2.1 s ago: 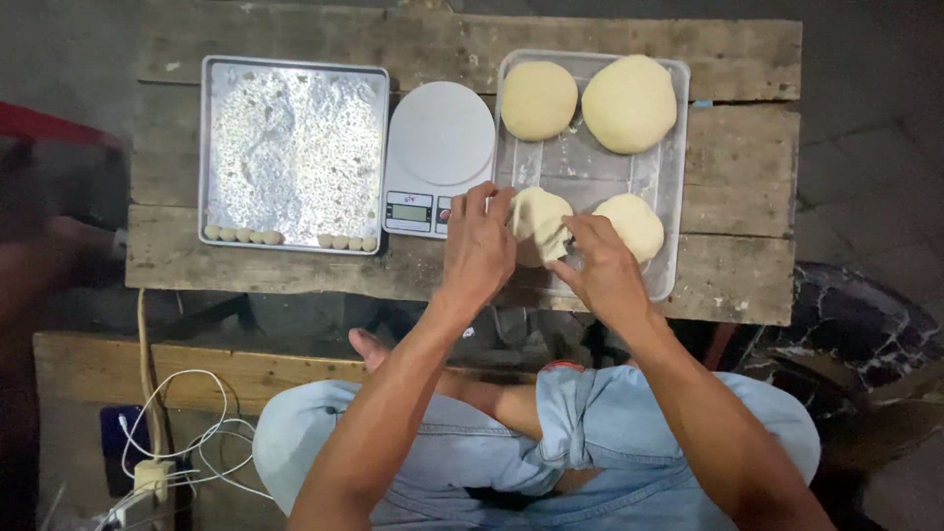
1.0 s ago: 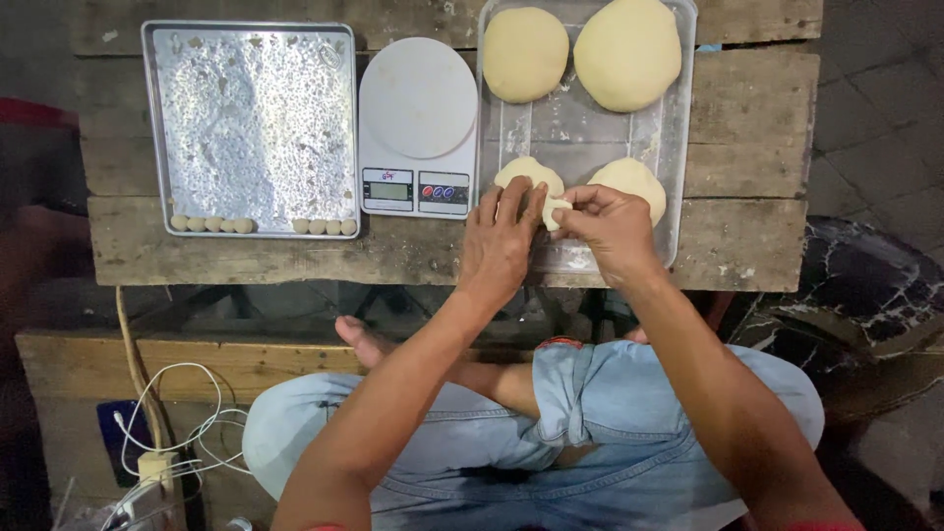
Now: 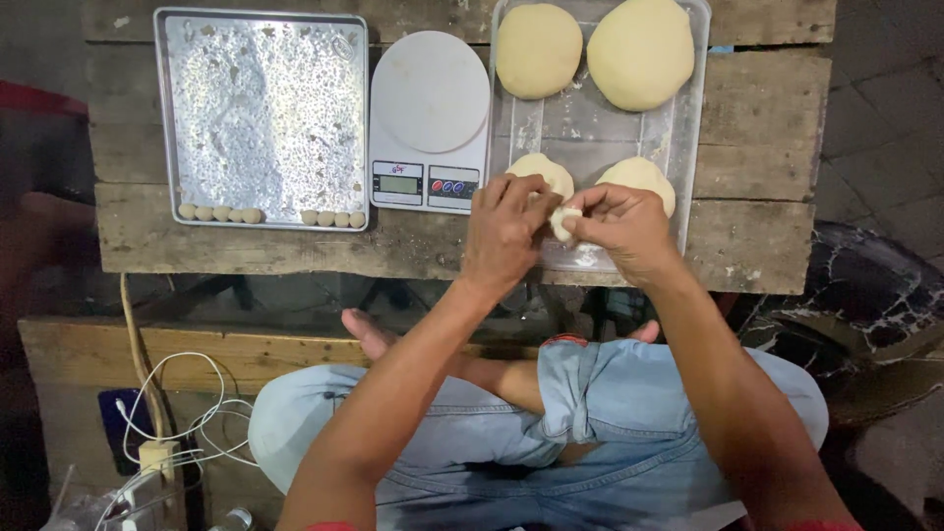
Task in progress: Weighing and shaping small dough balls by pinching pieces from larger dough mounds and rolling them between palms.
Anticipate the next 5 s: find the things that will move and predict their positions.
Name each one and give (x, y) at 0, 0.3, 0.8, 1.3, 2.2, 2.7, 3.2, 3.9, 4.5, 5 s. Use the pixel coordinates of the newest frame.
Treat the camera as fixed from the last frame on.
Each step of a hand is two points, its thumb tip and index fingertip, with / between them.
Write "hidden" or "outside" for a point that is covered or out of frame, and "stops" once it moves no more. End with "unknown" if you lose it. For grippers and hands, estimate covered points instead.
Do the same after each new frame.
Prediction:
small dough piece: (563, 221) (560, 180) (522, 177) (428, 120) (523, 159) (565, 185) (569, 188) (572, 195) (569, 186) (573, 192)
left hand: (546, 207)/(556, 204) (545, 214)/(542, 160) (524, 181)/(522, 162) (421, 119)/(421, 111) (522, 164)/(518, 149) (569, 197)/(566, 160) (574, 204)/(561, 189) (567, 184)/(565, 187) (574, 185)/(566, 169) (569, 181)/(568, 185)
right hand: (562, 227)/(569, 210) (579, 200)/(580, 168) (573, 203)/(577, 154) (579, 193)/(582, 167) (565, 196)/(576, 171) (580, 194)/(576, 186) (588, 194)/(582, 183) (583, 197)/(593, 180) (569, 197)/(581, 186) (579, 198)/(590, 184)

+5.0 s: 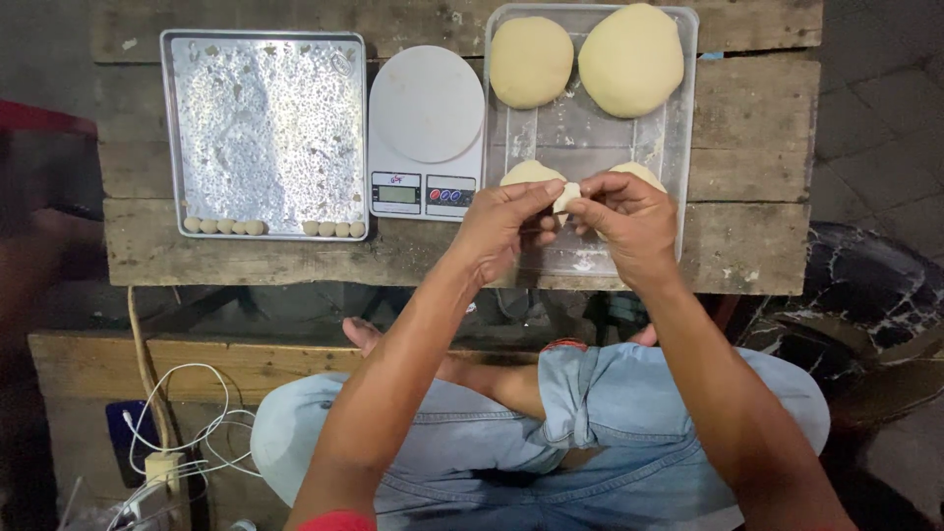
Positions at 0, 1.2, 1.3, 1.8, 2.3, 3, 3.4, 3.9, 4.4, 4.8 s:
left hand: (561, 186)/(561, 189) (555, 191)/(560, 191) (556, 186)/(561, 191) (565, 195)/(560, 178) (559, 186)/(563, 193) (595, 204)/(626, 209) (606, 228)/(641, 236) (606, 251)/(620, 250) (688, 274)/(692, 268) (604, 271)/(601, 247)
right hand: (572, 202)/(582, 188) (570, 204)/(580, 183) (568, 204)/(579, 187) (564, 202)/(578, 176) (567, 205)/(581, 185) (611, 231)/(611, 144) (597, 274)/(623, 167) (543, 319)/(539, 216) (522, 319)/(527, 213) (532, 318)/(541, 223)

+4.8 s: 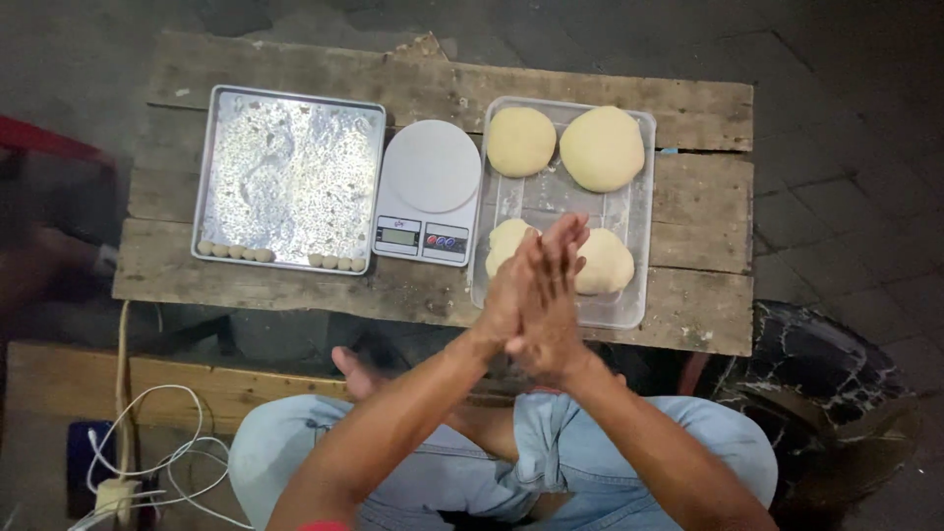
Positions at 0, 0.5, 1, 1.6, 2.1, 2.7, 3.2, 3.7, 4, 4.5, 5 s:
left hand: (580, 321)/(578, 300) (555, 358)/(545, 269) (572, 303)/(583, 299) (502, 278)/(508, 257) (288, 236)/(301, 230) (305, 251)/(311, 243) (307, 252)/(310, 240) (304, 254)/(309, 239) (306, 254)/(310, 239) (309, 253)/(308, 240) (446, 268)/(441, 218)
right hand: (515, 339)/(527, 255) (532, 336)/(543, 250) (550, 313)/(566, 230) (618, 274)/(651, 228) (629, 251)/(634, 228) (624, 255)/(655, 216) (618, 255)/(650, 216) (625, 249)/(647, 214) (646, 246)/(646, 222) (684, 255)/(662, 224) (675, 252)/(650, 224)

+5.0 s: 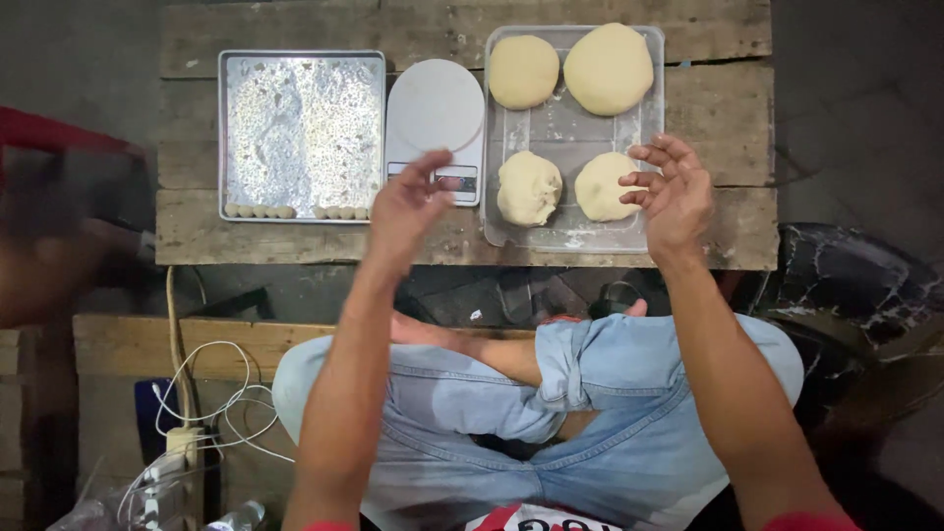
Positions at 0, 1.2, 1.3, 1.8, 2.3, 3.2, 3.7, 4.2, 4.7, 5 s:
small dough piece: hidden hidden hidden hidden (545, 183) (543, 143) (514, 160) (441, 116) (433, 123) (433, 123)
left hand: (453, 200)/(443, 151) (492, 216)/(500, 198) (492, 215)/(495, 194) (512, 223)/(514, 191) (533, 209)/(536, 174) (541, 189)/(526, 147) (521, 170)/(518, 163) (441, 128)/(439, 122) (442, 120)/(429, 100) (524, 193)/(547, 173)
right hand: (685, 163)/(658, 139) (662, 164)/(645, 145) (655, 164)/(643, 145) (540, 199)/(543, 170) (542, 192)/(546, 179) (569, 167)/(573, 140) (566, 162)/(571, 126) (548, 183)/(551, 164) (544, 200)/(549, 180) (547, 191)/(549, 182)

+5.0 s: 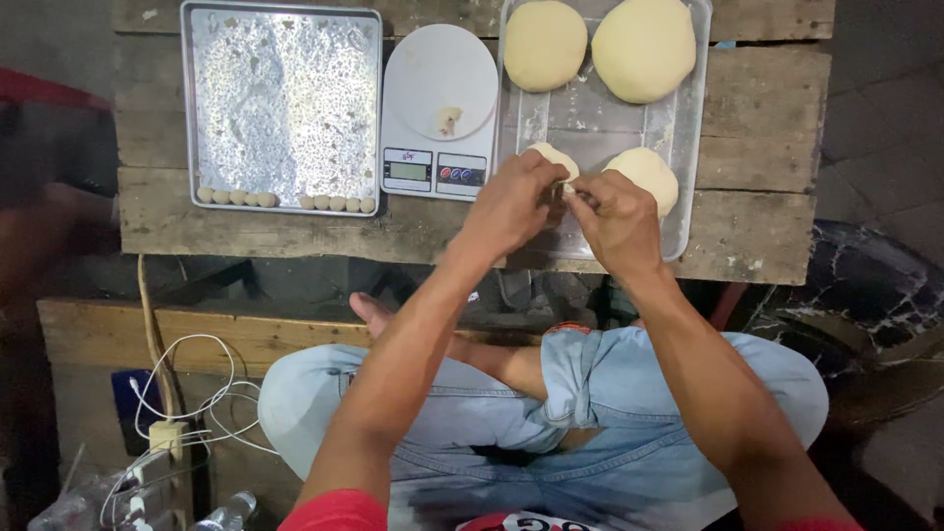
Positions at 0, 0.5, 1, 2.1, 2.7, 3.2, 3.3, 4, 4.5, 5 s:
small dough piece: (448, 119) (448, 119) (448, 119) (573, 166) (587, 168) (589, 166) (583, 162) (581, 173) (573, 162) (593, 172)
tiny dough scrap: (569, 190) (588, 179) (564, 165) hidden hidden hidden hidden hidden hidden hidden
left hand: (542, 196)/(569, 176) (552, 197)/(564, 182) (562, 171)/(558, 153) (562, 178)/(565, 160) (571, 166)/(568, 153) (577, 174)/(579, 154) (572, 173)/(572, 152) (561, 170)/(563, 169) (575, 171)/(561, 152) (582, 183)/(588, 156)
right hand: (569, 196)/(572, 186) (582, 178)/(587, 167) (605, 171)/(574, 164) (574, 180)/(582, 161) (581, 177)/(582, 167) (585, 173)/(588, 160) (584, 174)/(584, 163) (584, 182)/(595, 163) (590, 185)/(608, 140) (595, 172)/(601, 155)

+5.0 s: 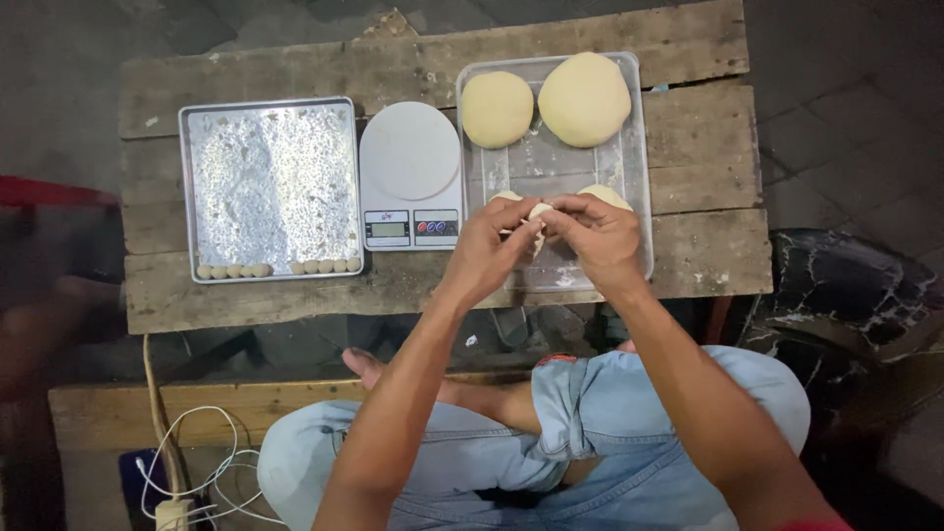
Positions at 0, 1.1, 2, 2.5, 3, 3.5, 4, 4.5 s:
left hand: (537, 224)/(540, 199) (531, 206)/(534, 214) (523, 206)/(534, 219) (530, 217)/(525, 202) (525, 213)/(529, 215) (531, 221)/(523, 204) (525, 212)/(539, 210) (572, 254)/(573, 238)
right hand: (550, 213)/(554, 197) (537, 222)/(544, 213) (539, 223)/(547, 205) (543, 220)/(550, 207) (541, 227)/(550, 208) (533, 226)/(538, 211) (540, 228)/(550, 216) (573, 218)/(565, 178)

